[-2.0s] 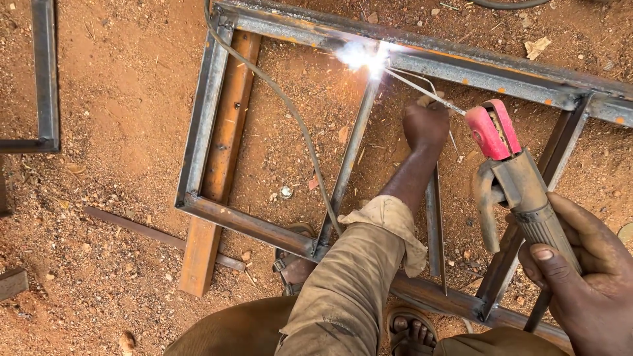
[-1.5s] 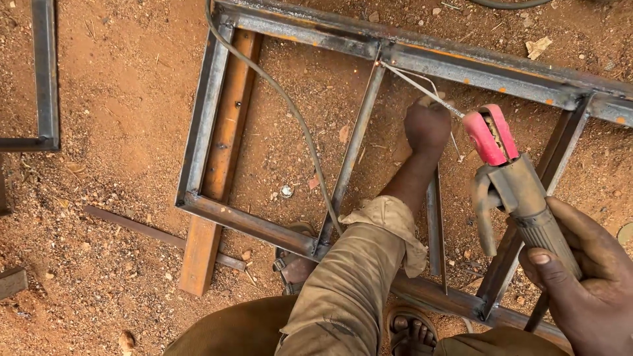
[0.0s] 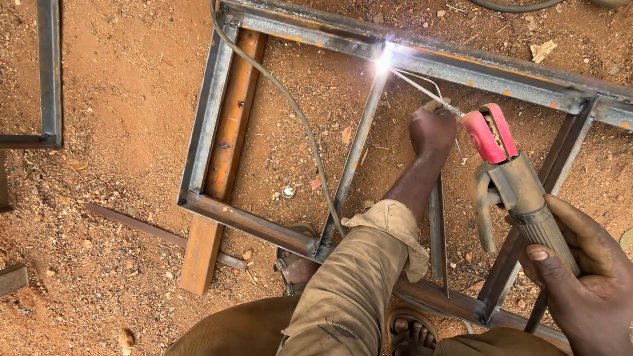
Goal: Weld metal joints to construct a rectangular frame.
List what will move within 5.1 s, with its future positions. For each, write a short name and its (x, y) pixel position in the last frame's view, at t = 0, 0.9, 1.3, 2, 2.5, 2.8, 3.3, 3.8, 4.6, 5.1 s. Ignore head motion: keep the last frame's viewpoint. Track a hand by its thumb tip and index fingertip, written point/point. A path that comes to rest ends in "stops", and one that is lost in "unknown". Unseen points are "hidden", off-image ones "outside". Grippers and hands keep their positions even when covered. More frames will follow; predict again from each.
red-tipped electrode holder with welding rod: (517, 185) (517, 183) (513, 182) (509, 183) (507, 184) (508, 182) (506, 181) (505, 182) (515, 180) (507, 180)
right hand: (532, 245)/(550, 203) (534, 248)/(549, 201) (529, 244)/(546, 202) (527, 243)/(546, 202) (523, 243)/(542, 201) (523, 242)/(540, 200) (520, 240)/(541, 198) (520, 242)/(539, 202) (531, 243)/(549, 200) (522, 239)/(543, 196)

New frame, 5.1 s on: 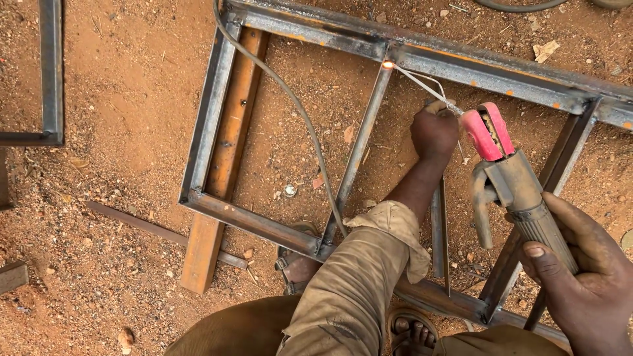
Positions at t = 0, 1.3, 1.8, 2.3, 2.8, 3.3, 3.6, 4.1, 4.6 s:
red-tipped electrode holder with welding rod: (514, 183) (590, 184) (509, 161) (508, 166) (510, 164) (586, 200) (556, 187) (516, 172) (626, 218)
thin bent filler rod: (442, 92) (446, 84) (440, 90) (440, 86) (439, 86) (361, 83) (425, 89) (419, 98) (401, 85)
left hand: (447, 112)/(447, 106) (460, 112)/(457, 108) (448, 111)/(452, 105) (450, 109)/(451, 105) (447, 110)/(454, 106) (360, 85)/(371, 87) (428, 121)/(426, 112) (404, 148)/(396, 128) (406, 113)/(416, 115)
right hand: (529, 242)/(551, 199) (589, 246)/(588, 214) (521, 220)/(542, 177) (521, 225)/(543, 182) (527, 222)/(548, 180) (597, 262)/(610, 221) (569, 247)/(584, 211) (526, 229)/(550, 189) (621, 281)/outside

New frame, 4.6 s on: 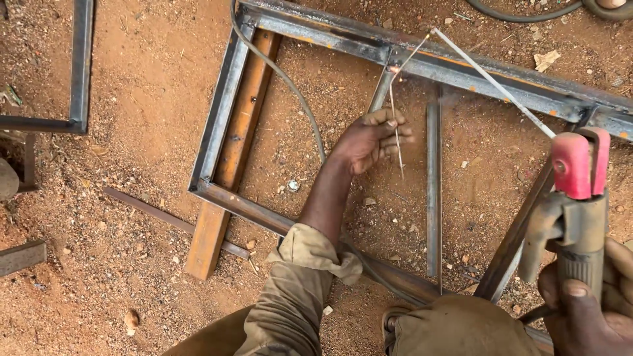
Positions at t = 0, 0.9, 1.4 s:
red-tipped electrode holder with welding rod: (580, 222) (289, 221) (298, 215)
thin bent filler rod: (392, 97) (318, 239) (318, 239)
left hand: (397, 123)/(406, 126) outside outside
right hand: (572, 277)/(589, 251) (322, 298)/(309, 232) (307, 250)/(307, 209)

